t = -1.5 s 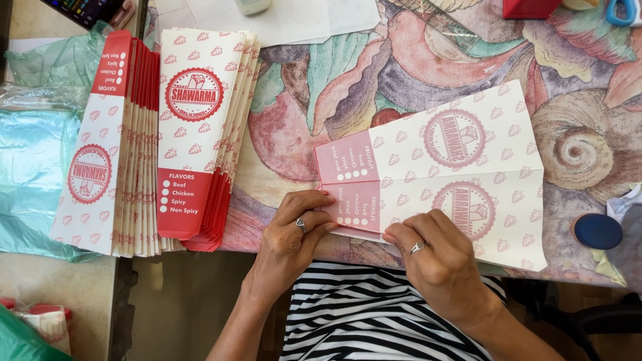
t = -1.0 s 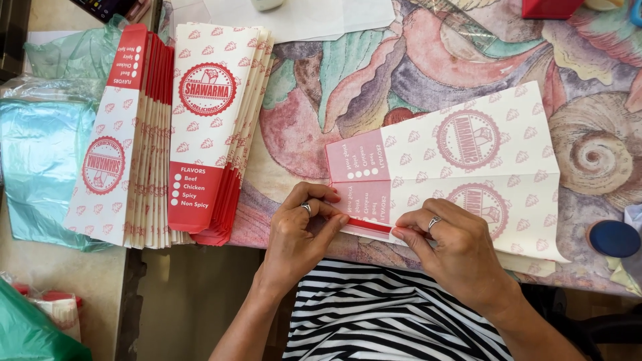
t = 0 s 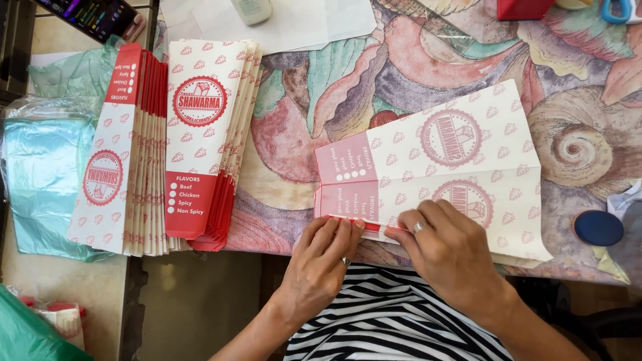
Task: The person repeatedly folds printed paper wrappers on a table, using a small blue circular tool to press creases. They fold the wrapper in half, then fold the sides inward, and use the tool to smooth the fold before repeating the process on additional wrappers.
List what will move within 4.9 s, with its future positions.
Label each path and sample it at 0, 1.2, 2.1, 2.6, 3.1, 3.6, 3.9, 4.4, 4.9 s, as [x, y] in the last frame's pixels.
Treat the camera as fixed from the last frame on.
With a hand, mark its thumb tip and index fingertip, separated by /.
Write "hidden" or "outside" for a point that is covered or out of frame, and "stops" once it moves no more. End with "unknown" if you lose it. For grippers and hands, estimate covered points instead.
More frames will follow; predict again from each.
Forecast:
small round blue creasing tool: [599, 228] [599, 228] [599, 228] [599, 228] [479, 244] [447, 255] [542, 259] [515, 252] [399, 231]
left hand: [350, 242]/[357, 224] [392, 292]/[434, 231] [390, 288]/[441, 233] [389, 285]/[438, 232] [389, 284]/[440, 233] [387, 285]/[437, 232] [390, 274]/[437, 232] [368, 245]/[432, 232] [378, 247]/[364, 226]
right hand: [391, 228]/[410, 230] [463, 243]/[470, 238] [487, 244]/[504, 245] [554, 247]/[557, 241] [481, 260]/[488, 239] [463, 268]/[466, 247] [526, 271]/[532, 253] [502, 268]/[506, 247] [392, 249]/[397, 211]

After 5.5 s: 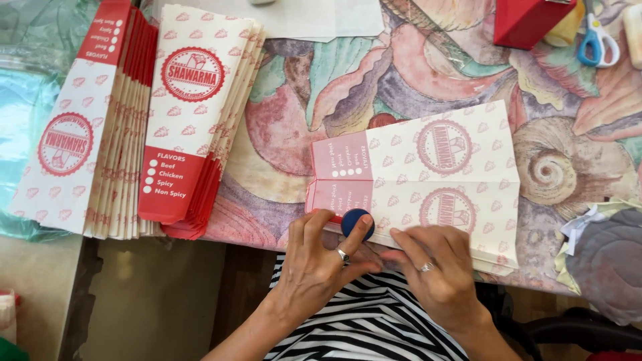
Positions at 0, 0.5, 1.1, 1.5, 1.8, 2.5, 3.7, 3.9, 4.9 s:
red and white shawarma paper wrapper: [421, 183] [418, 183] [418, 182] [418, 183] [418, 183] [421, 183] [418, 181] [410, 185] [420, 197]
small round blue creasing tool: [357, 224] [327, 215] [275, 192] stops
left hand: [379, 262]/[368, 220] [337, 224]/[330, 211] [300, 199]/[294, 185] [322, 211]/[325, 206] [322, 217]/[316, 222] [366, 256]/[369, 242] [393, 253]/[378, 215] [393, 253]/[376, 219] [333, 210]/[342, 197]
right hand: [384, 252]/[392, 231] [397, 243]/[396, 235] [393, 250]/[393, 234] [392, 243]/[392, 231] [393, 240]/[392, 231] [396, 236]/[398, 235] [415, 124]/[421, 124] [410, 193]/[416, 183] [414, 231]/[413, 228]

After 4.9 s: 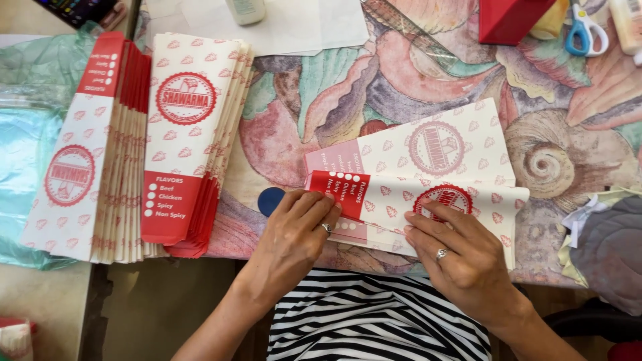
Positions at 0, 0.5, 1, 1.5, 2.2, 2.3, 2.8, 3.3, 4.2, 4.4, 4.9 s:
red and white shawarma paper wrapper: [413, 201] [425, 204] [426, 206] [427, 207] [416, 210] [416, 209] [420, 207] [423, 203] [417, 213] [421, 218] [414, 206]
small round blue creasing tool: [271, 202] [271, 202] [271, 202] [271, 202] [271, 202] [271, 202] [260, 204] [369, 187] [325, 188] [334, 187] [500, 250]
left hand: [329, 219]/[337, 206] [334, 214]/[340, 210] [327, 210]/[350, 207] [336, 222]/[350, 212] [376, 250]/[379, 220] [402, 275]/[396, 219] [391, 269]/[380, 219] [398, 264]/[406, 223] [392, 277]/[403, 227] [388, 278]/[406, 228] [394, 278]/[409, 226]
right hand: [410, 235]/[409, 232] [481, 254]/[480, 248] [478, 250]/[481, 245] [485, 260]/[484, 252] [472, 271]/[468, 251] [468, 270]/[468, 252] [267, 227]/[261, 215] [367, 194]/[352, 184] [330, 198]/[326, 186] [337, 194]/[329, 186] [491, 261]/[492, 241]

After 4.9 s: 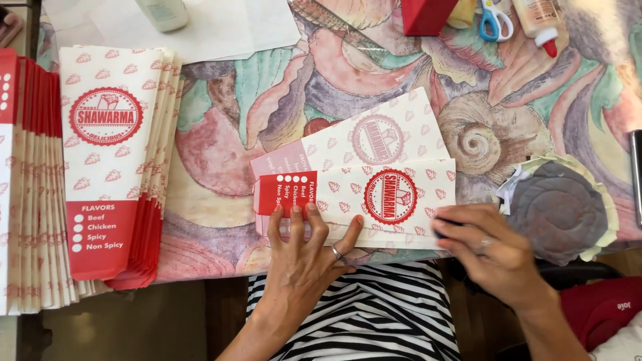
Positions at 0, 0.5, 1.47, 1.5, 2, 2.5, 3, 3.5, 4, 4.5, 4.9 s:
red and white shawarma paper wrapper: [363, 199] [360, 200] [368, 198] [367, 197] [108, 146] [121, 154] stops
small round blue creasing tool: [444, 229] [367, 177] [490, 163] [490, 163] [492, 163] [495, 163] stops
red and white shawarma paper wrapper: [353, 155] [353, 155] [353, 155] [353, 155] [353, 155] [353, 155] [365, 175] stops
left hand: [357, 270]/[361, 218] [356, 270]/[362, 219] [339, 225]/[362, 209] [338, 223]/[360, 206] [81, 192]/[70, 176] [165, 182]/[91, 184] [288, 251]/[267, 189] [293, 246]/[271, 190] [296, 243]/[276, 207] stops
right hand: [439, 240]/[436, 221] [358, 190]/[352, 176] [482, 168]/[483, 159] [482, 167]/[483, 158] unknown

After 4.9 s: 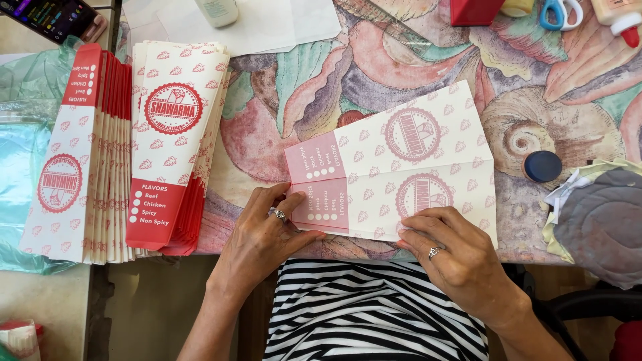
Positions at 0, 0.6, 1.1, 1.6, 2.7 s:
red and white shawarma paper wrapper: [395, 172] [389, 174] [385, 177] [384, 174] [372, 170]
left hand: [319, 233]/[301, 196] [321, 235]/[301, 197] [298, 217]/[303, 218] [309, 217]/[304, 219] [300, 216]/[295, 215]
right hand: [402, 238]/[402, 230] [399, 229]/[402, 226] [400, 228]/[405, 228] [347, 233]/[355, 229] [353, 223]/[356, 221]

